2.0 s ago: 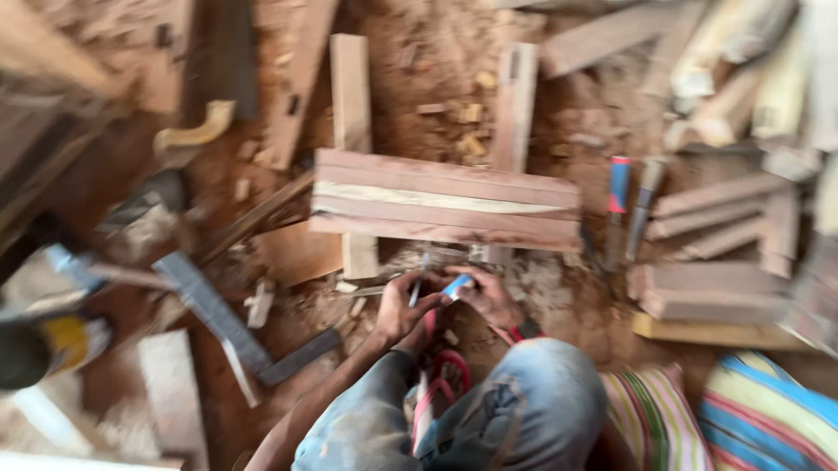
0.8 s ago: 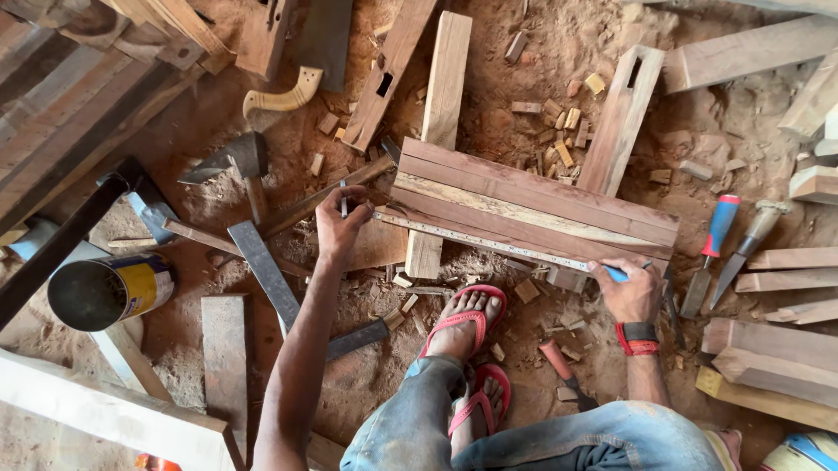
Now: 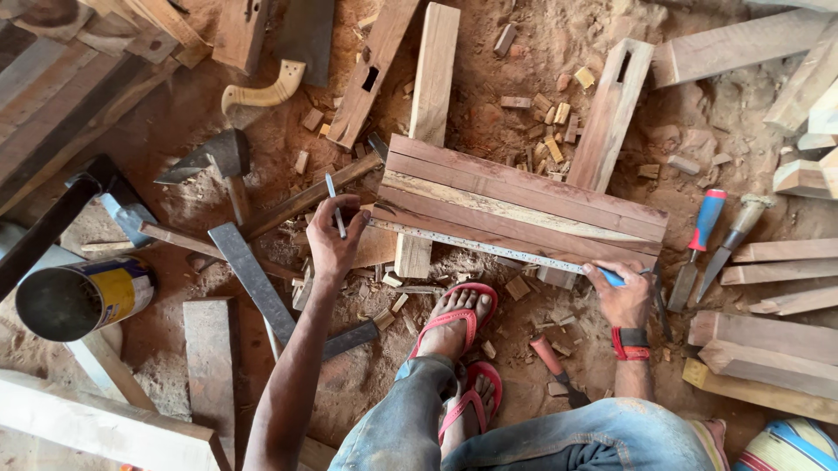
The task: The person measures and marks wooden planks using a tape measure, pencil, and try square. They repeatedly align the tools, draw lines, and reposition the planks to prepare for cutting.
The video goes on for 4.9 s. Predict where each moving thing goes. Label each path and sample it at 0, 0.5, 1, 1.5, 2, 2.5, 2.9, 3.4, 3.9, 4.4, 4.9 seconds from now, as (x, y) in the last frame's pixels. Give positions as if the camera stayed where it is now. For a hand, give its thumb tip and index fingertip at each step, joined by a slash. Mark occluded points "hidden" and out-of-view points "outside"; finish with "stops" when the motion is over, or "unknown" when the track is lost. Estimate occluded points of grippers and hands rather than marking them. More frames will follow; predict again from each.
blue tape measure: (609, 276) (610, 277) (611, 278) (612, 279) (654, 287) (674, 294) (672, 284) (665, 286) (646, 280) stops
pale blue pen: (335, 205) (363, 204) (375, 208) (376, 195) (358, 203) (359, 202) (357, 201) (356, 201) (453, 235) (558, 273) (578, 270)
left hand: (363, 212)/(355, 201) (387, 211)/(383, 202) (394, 215)/(393, 209) (384, 225)/(390, 214) (377, 210)/(377, 205) (377, 213)/(374, 211) (370, 212)/(372, 208) (370, 212)/(371, 209) (401, 206)/(393, 205) (597, 287)/(590, 277) (599, 271)/(600, 269)
right hand: (588, 267)/(598, 261) (586, 266)/(597, 262) (588, 269)/(598, 265) (587, 270)/(597, 265) (622, 276)/(652, 267) (635, 283)/(655, 278) (643, 278)/(654, 276) (643, 280)/(644, 278) (634, 279)/(639, 278) stops

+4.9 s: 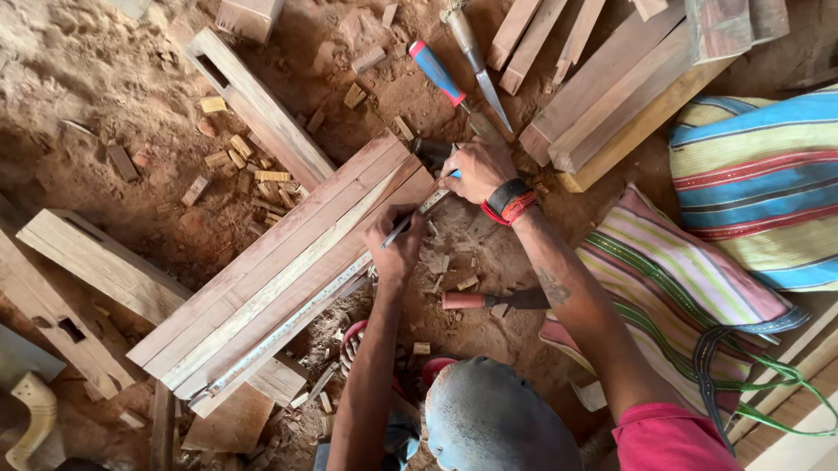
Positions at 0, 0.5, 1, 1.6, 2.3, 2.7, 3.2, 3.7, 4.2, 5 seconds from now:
blue tape measure: (453, 174) (453, 174) (454, 174) (447, 116) (396, 105) (400, 107) (400, 107) (405, 110) (398, 116) (403, 116)
pale blue pen: (397, 230) (395, 229) (397, 230) (118, 317) (133, 353) (134, 351) (134, 355) (126, 370) (124, 372) (333, 186)
left hand: (410, 212)/(411, 207) (410, 211)/(409, 209) (410, 211)/(410, 208) (143, 302)/(130, 291) (152, 330)/(140, 320) (153, 328)/(142, 324) (152, 331)/(143, 327) (145, 345)/(137, 344) (151, 344)/(141, 342) (349, 153)/(356, 146)
right hand: (440, 186)/(446, 180) (439, 186)/(447, 180) (439, 187)/(447, 178) (426, 128)/(433, 117) (401, 103)/(408, 93) (407, 106)/(411, 96) (406, 108)/(412, 96) (405, 118)/(407, 109) (395, 127)/(398, 122) (389, 130)/(393, 124)

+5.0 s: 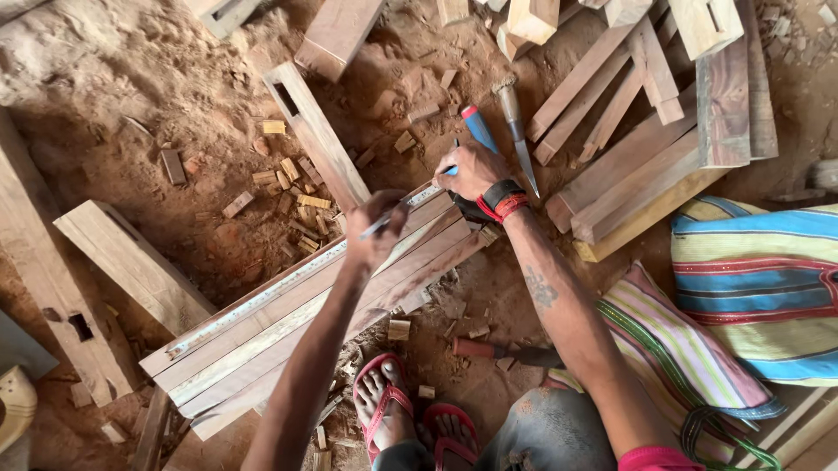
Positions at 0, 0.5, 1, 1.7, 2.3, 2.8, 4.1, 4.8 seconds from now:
blue tape measure: (450, 170) (449, 174) (449, 174) (448, 173) (449, 174) (504, 205) (496, 217) (497, 234)
pale blue pen: (380, 224) (393, 210) (393, 210) (395, 211) (393, 210) (370, 332) (352, 362) (337, 376)
left hand: (402, 196)/(406, 190) (413, 192)/(416, 193) (411, 190)/(413, 193) (412, 192)/(413, 197) (410, 188)/(412, 190) (378, 296)/(379, 275) (349, 340)/(349, 317) (339, 361)/(348, 341)
right hand: (436, 180)/(440, 175) (436, 183)/(439, 178) (437, 183)/(440, 176) (436, 182)/(439, 176) (434, 182)/(439, 177) (482, 214)/(481, 207) (488, 212)/(497, 204) (480, 240)/(490, 231)

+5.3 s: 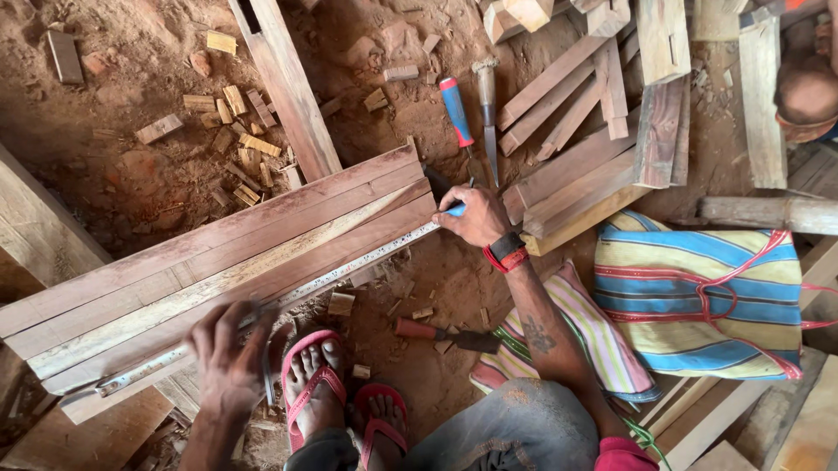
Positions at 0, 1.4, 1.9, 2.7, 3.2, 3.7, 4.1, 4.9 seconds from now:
blue tape measure: (454, 211) (450, 212) (450, 211) (459, 277) stops
pale blue pen: (266, 366) (396, 250) (394, 253) (330, 327) (354, 319) (425, 274) (404, 299) (387, 278)
hand saw with wooden handle: outside outside outside outside outside outside outside (216, 154)
left hand: (288, 332)/(282, 311) (417, 233)/(416, 229) (416, 231)/(416, 227) (364, 334)/(350, 321) (378, 351)/(368, 328) outside outside (267, 356)/(268, 347)
right hand: (436, 218)/(446, 210) (429, 220)/(440, 209) (429, 222)/(441, 210) (420, 275)/(426, 251) (357, 338)/(345, 317) (425, 269)/(419, 263) (418, 280)/(414, 278) (376, 284)/(374, 293)

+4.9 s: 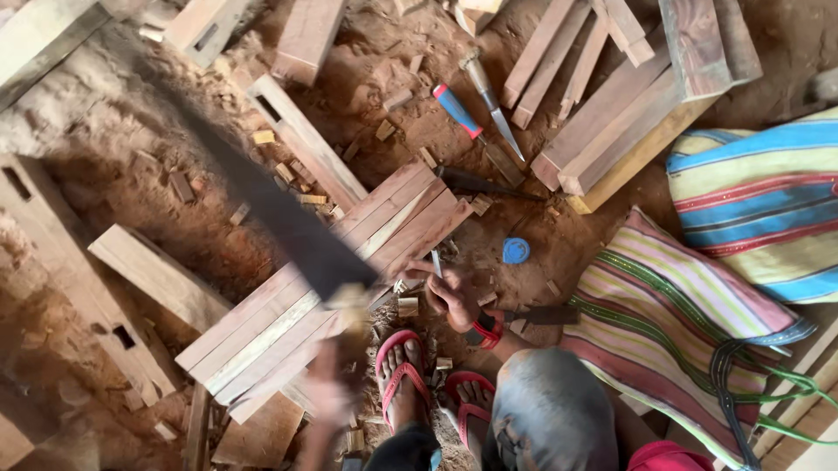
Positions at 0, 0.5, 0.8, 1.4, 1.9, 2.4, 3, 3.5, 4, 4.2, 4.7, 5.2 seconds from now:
pale blue pen: (437, 267) (477, 243) (477, 239) (476, 242) (476, 240) (476, 240) (477, 241) (477, 242) (477, 243) (481, 243) (449, 178) (427, 181)
hand saw with wooden handle: (275, 209) (405, 198) (407, 195) (408, 196) (407, 196) stops
left hand: (357, 351)/(353, 342) (395, 258)/(379, 226) (399, 231)/(375, 181) (391, 226)/(371, 186) (390, 229)/(371, 188) (391, 228)/(372, 187) (392, 228)/(373, 185) (404, 237)/(372, 189) (405, 237)/(370, 191) (406, 237)/(372, 189) stops
right hand: (428, 274)/(430, 283) (450, 244)/(454, 259) (450, 241)/(445, 244) (450, 243)/(445, 242) (450, 240)/(444, 236) (451, 239)/(446, 234) (451, 239)/(447, 237) (452, 242)/(447, 238) (453, 243)/(449, 239) (462, 236)/(455, 231) (439, 178)/(437, 166) (420, 183)/(412, 170)

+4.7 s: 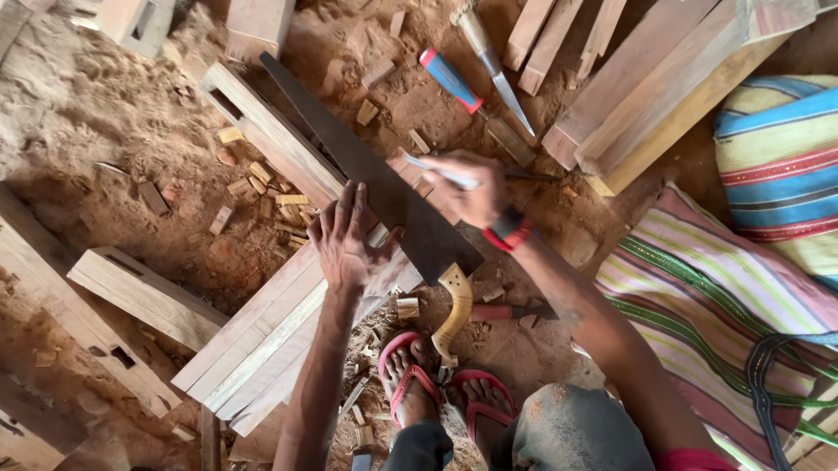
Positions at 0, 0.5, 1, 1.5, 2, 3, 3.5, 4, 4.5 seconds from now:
pale blue pen: (440, 170) (415, 176) (473, 231) (477, 209) (447, 203) (397, 289) (489, 159) (503, 160) (394, 255)
hand saw with wooden handle: (386, 194) (385, 194) (385, 193) (385, 191) (383, 191) (256, 284) (56, 454) (78, 456) (78, 456)
reddish wooden plank: (354, 310) (354, 310) (354, 310) (354, 310) (354, 310) (354, 310) (374, 270) (345, 279) (332, 276)
left hand: (401, 233)/(358, 182) (402, 234)/(361, 183) (403, 236)/(360, 183) (400, 231)/(360, 183) (406, 233)/(361, 182) (353, 387)/(328, 360) (208, 443)/(184, 456) (264, 384)/(236, 379) (353, 371)/(313, 347)
right hand: (428, 170)/(425, 157) (407, 177)/(395, 164) (467, 235)/(459, 223) (468, 209)/(458, 197) (435, 203)/(425, 193) (392, 304)/(375, 285) (466, 165)/(475, 157) (481, 159)/(472, 121) (393, 252)/(372, 236)

